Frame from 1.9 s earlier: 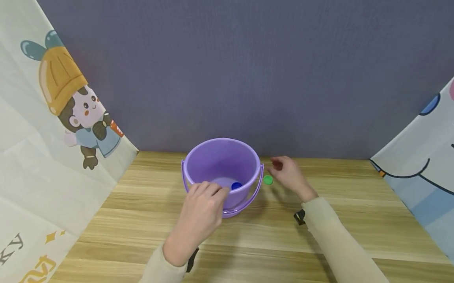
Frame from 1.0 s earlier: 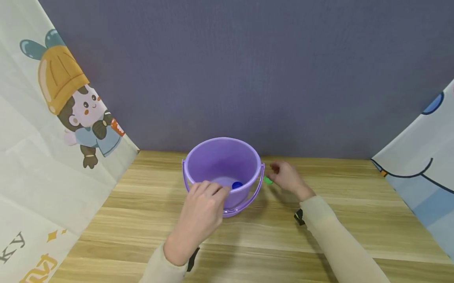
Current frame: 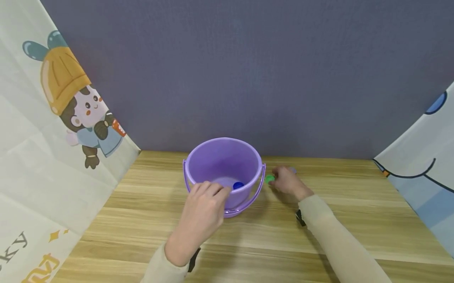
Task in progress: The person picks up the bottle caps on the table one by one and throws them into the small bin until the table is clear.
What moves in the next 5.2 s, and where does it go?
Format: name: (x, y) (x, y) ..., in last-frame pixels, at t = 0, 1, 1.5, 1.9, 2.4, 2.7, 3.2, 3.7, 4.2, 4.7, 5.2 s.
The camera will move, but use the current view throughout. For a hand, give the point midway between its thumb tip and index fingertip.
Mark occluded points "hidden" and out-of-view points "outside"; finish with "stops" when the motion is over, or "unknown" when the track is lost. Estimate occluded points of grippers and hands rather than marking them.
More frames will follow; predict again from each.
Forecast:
green bottle cap: (270, 179) (268, 180) (268, 179) (269, 178) (270, 177) (272, 177) (272, 177) (271, 176) (271, 173) (272, 172) (273, 170)
right hand: (273, 181) (271, 185) (271, 181) (272, 180) (274, 179) (276, 180) (276, 179) (277, 179) (276, 177) (276, 175) (276, 173)

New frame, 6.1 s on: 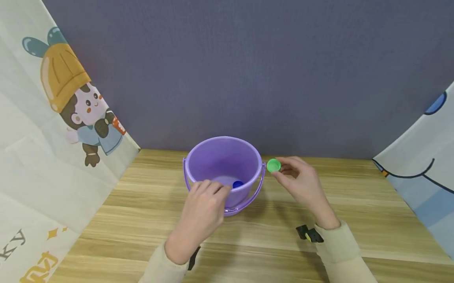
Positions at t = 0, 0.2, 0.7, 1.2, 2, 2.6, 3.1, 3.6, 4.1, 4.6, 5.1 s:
green bottle cap: (273, 166) (272, 165) (267, 161) (263, 158) (255, 156) (248, 156) (244, 156) (243, 163) hidden hidden hidden
right hand: (277, 168) (276, 167) (270, 164) (266, 160) (258, 158) (252, 158) (247, 157) (249, 157) (257, 154) (264, 152) (269, 151)

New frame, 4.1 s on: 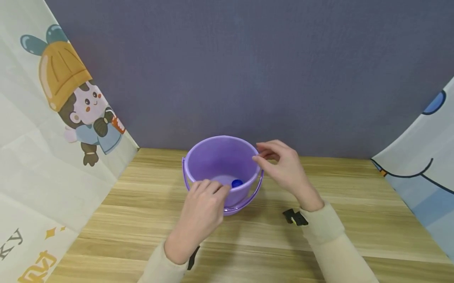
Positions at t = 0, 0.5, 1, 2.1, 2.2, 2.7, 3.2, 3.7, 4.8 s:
right hand: (257, 153) (264, 152) (270, 150) (284, 153) (284, 153) (291, 154) (295, 157) (295, 163) (294, 169)

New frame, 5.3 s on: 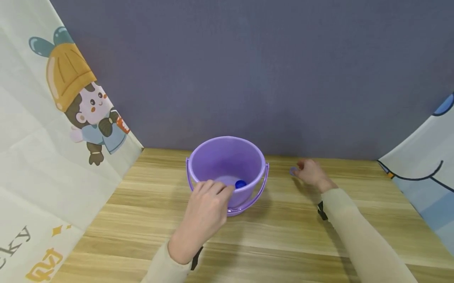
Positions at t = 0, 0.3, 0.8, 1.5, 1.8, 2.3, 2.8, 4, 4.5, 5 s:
light blue bottle cap: (293, 171) (294, 171) (294, 171) (292, 173) (291, 173) (287, 175) (285, 177) (281, 177) (282, 173) (287, 164)
right hand: (298, 167) (298, 169) (298, 170) (295, 174) (292, 174) (289, 175) (288, 177) (284, 178) (285, 174) (288, 166)

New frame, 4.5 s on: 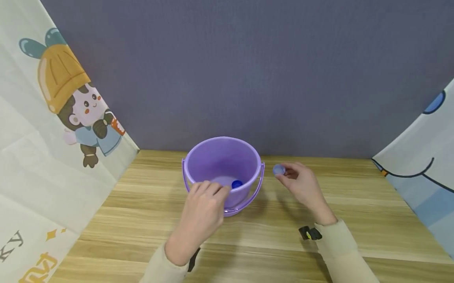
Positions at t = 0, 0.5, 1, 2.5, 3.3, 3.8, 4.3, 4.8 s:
light blue bottle cap: (279, 170) (282, 160) (282, 158) (255, 163) (247, 160) (245, 155) (236, 178) (236, 178)
right hand: (282, 171) (285, 162) (283, 159) (258, 163) (249, 160) (246, 155) (253, 157) (265, 165)

